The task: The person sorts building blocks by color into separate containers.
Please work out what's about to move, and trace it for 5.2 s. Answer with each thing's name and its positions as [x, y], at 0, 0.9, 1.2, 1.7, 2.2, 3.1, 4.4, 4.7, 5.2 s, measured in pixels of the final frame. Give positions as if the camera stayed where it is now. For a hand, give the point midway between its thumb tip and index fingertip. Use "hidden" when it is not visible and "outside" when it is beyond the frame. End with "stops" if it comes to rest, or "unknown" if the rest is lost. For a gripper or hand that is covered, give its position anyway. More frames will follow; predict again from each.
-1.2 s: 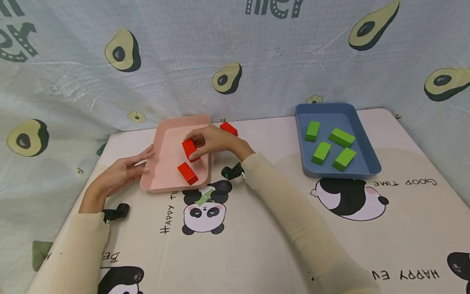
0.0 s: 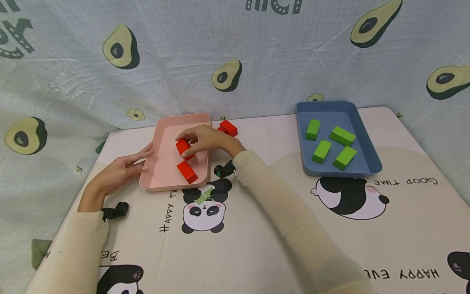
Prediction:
red block: [184, 149] [196, 155] stops
red block: [229, 127] [229, 127] [229, 127] [229, 127] [228, 128] [230, 129] [233, 124] [231, 127] [233, 137]
right hand: [177, 149] [200, 135] [214, 125] [221, 126] [226, 128] [225, 128] [227, 127] [226, 129] [227, 138]

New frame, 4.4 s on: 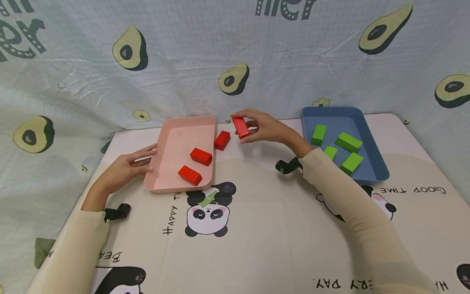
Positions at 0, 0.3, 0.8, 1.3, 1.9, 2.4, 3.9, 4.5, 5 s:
red block: [241, 127] [239, 130] [240, 140] [241, 143] [241, 144] [238, 146] [231, 146] [228, 146] [224, 147]
right hand: [233, 130] [232, 132] [233, 141] [233, 144] [232, 146] [230, 147] [223, 148] [220, 148] [217, 148]

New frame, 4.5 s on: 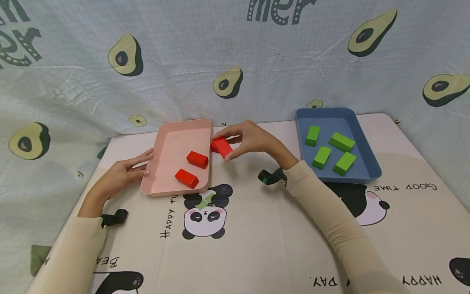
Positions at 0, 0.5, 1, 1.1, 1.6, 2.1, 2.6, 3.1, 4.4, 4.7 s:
red block: [223, 148] [219, 149] [217, 149] [215, 149] [209, 150] [205, 149] [198, 152] [194, 151] [181, 150] [179, 151]
right hand: [215, 150] [212, 150] [209, 151] [209, 151] [203, 152] [199, 153] [191, 155] [188, 153] [175, 150] [173, 152]

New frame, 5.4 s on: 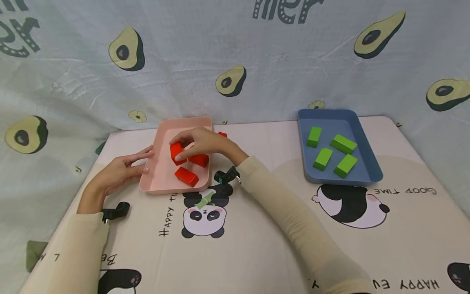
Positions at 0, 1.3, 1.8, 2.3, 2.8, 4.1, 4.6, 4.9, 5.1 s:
red block: [222, 135] [222, 135] [222, 135] [222, 135] [222, 135] [222, 135] [217, 145] stops
right hand: [170, 153] [164, 153] [166, 153] [167, 153] [175, 147] [218, 139] [216, 140] stops

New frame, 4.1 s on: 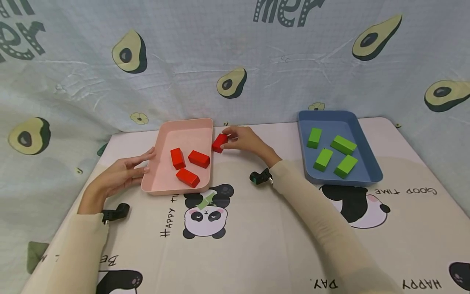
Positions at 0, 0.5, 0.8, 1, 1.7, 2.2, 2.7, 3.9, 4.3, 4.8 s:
red block: [220, 143] [219, 143] [220, 141] [221, 140] [229, 137] [227, 139] [229, 139] [228, 143] [228, 144] [223, 145]

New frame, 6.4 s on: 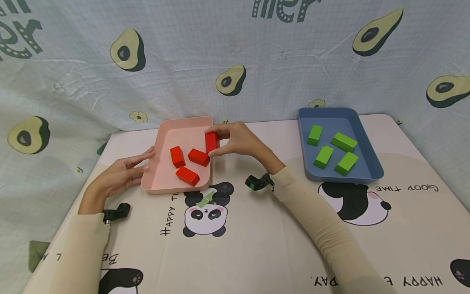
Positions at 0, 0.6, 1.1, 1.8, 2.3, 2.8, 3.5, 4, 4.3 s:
red block: [211, 143] [206, 144] [204, 143] [202, 141] [201, 139] [199, 139] [192, 136] [191, 134] [190, 132]
right hand: [204, 144] [199, 145] [197, 146] [195, 143] [195, 140] [193, 140] [186, 137] [184, 135] [183, 133]

